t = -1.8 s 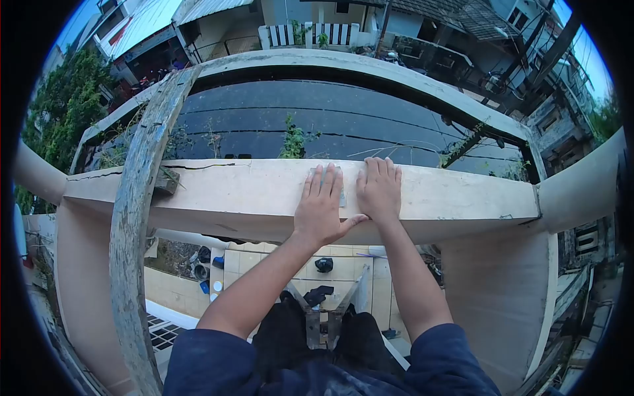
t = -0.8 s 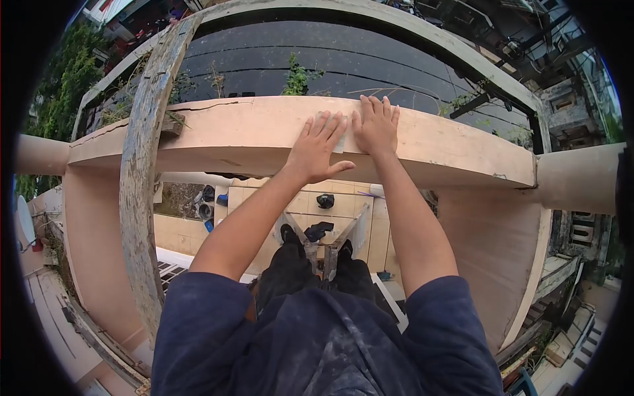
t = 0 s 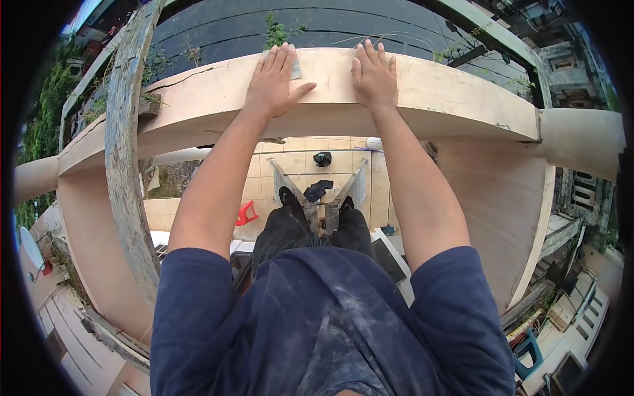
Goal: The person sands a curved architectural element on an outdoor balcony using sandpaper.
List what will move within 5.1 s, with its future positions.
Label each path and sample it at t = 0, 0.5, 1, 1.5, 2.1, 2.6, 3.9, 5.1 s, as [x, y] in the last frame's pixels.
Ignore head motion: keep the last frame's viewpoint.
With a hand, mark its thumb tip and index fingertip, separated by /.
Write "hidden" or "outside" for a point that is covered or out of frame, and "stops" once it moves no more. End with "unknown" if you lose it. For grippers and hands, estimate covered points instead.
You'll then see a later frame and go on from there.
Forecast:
small gray sandpaper sheet: [284, 67] [295, 76] [292, 81] [290, 84] [274, 73] [303, 84] [294, 76] [290, 72]
left hand: [315, 86]/[291, 45] [329, 96]/[301, 56] [323, 101]/[296, 64] [315, 121]/[304, 81] [307, 98]/[286, 61] [338, 123]/[319, 77] [327, 107]/[305, 61] [327, 99]/[304, 57]

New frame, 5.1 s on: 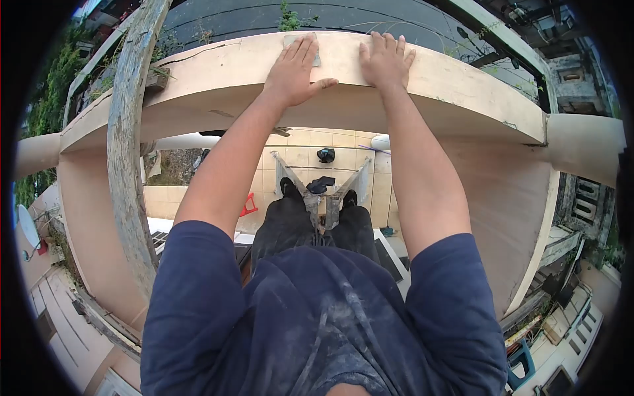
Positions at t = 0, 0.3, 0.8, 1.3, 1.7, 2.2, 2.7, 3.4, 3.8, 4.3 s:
small gray sandpaper sheet: [302, 51] [296, 51] [304, 51] [274, 51] [307, 53] [301, 59] [269, 50] [260, 56] [258, 52] [271, 52]
left hand: [337, 81]/[317, 39] [324, 74]/[307, 38] [335, 83]/[314, 40] [316, 70]/[287, 34] [343, 85]/[326, 47] [335, 91]/[322, 52] [307, 70]/[283, 36] [299, 66]/[268, 40] [292, 54]/[264, 37] [319, 57]/[289, 36]
right hand: [362, 46]/[377, 31] [362, 46]/[379, 30] [356, 52]/[376, 32] stops

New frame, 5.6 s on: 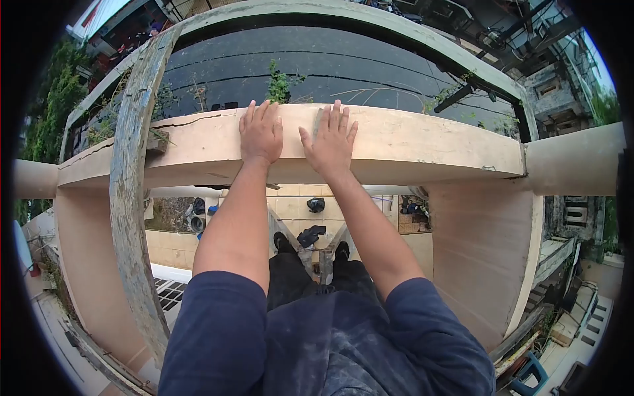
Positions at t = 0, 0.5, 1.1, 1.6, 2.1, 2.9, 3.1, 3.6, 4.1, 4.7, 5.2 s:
small gray sandpaper sheet: [329, 123] [327, 124] [377, 120] [366, 124] [365, 117] [391, 121] [376, 120] [340, 130] [345, 130] [391, 129] [348, 126]
right hand: [294, 132]/[325, 105] [301, 138]/[323, 110] [340, 125]/[373, 102] [320, 135]/[360, 107] [321, 131]/[358, 103] [343, 128]/[378, 109] [332, 121]/[373, 104] [304, 139]/[342, 111] [306, 144]/[341, 115] [350, 120]/[386, 108] [317, 144]/[332, 116]

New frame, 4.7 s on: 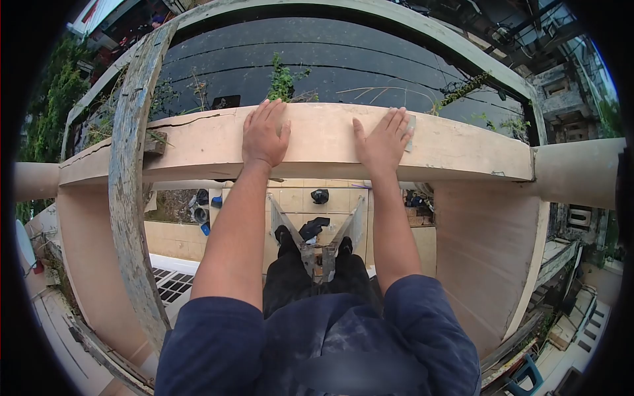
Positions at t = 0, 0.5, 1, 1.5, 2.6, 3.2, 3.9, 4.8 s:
small gray sandpaper sheet: [400, 132] [355, 128] [386, 124] [378, 133] [404, 131] [366, 127] [361, 132] [365, 135]
left hand: [286, 123]/[282, 104] [329, 157]/[307, 109] [323, 173]/[313, 108] [324, 171]/[314, 106] unknown
right hand: [357, 121]/[395, 109] [322, 146]/[338, 117] [347, 138]/[377, 110] [331, 148]/[364, 118] [365, 142]/[396, 115] [328, 147]/[361, 113] [333, 159]/[351, 120] [316, 157]/[349, 120]

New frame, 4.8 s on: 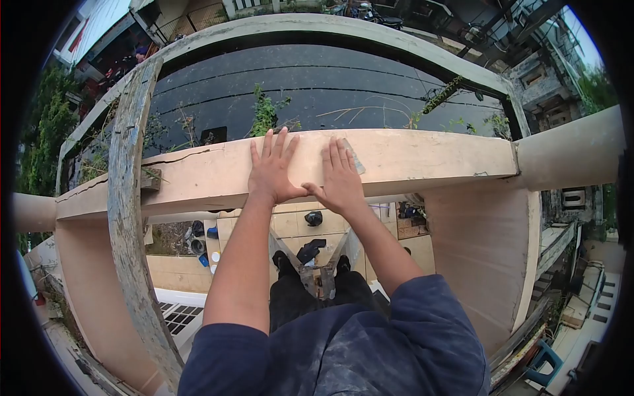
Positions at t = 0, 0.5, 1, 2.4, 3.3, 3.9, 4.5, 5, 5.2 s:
small gray sandpaper sheet: [346, 157] [344, 163] [328, 163] [337, 159] [415, 151] [365, 153] [332, 171] [330, 167] [392, 153]
right hand: [302, 183]/[330, 145] [301, 194]/[324, 152] [284, 198]/[309, 153] [301, 190]/[322, 148] [377, 153]/[410, 136] [318, 184]/[345, 146] [309, 216]/[321, 166] [304, 211]/[314, 166] [345, 166]/[378, 143]

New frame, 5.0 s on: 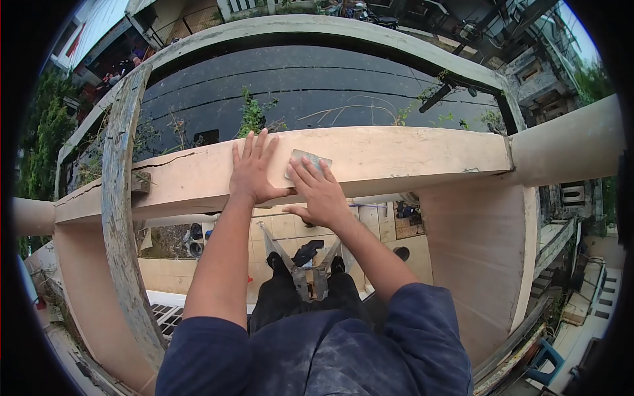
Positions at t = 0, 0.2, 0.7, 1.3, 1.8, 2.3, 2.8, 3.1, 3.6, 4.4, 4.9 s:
small gray sandpaper sheet: [309, 166] [374, 151] [343, 149] [333, 157] [326, 166] [334, 160] [348, 142] [332, 144] [317, 147] [304, 160] [350, 154]
right hand: [284, 211]/[293, 166] [326, 165]/[359, 141] [300, 169]/[329, 140] [298, 204]/[311, 163] [308, 218]/[306, 178] [306, 180]/[333, 151] [316, 159]/[348, 130] [301, 166]/[331, 133] [280, 172]/[300, 135] [273, 199]/[286, 155] [302, 181]/[325, 142]

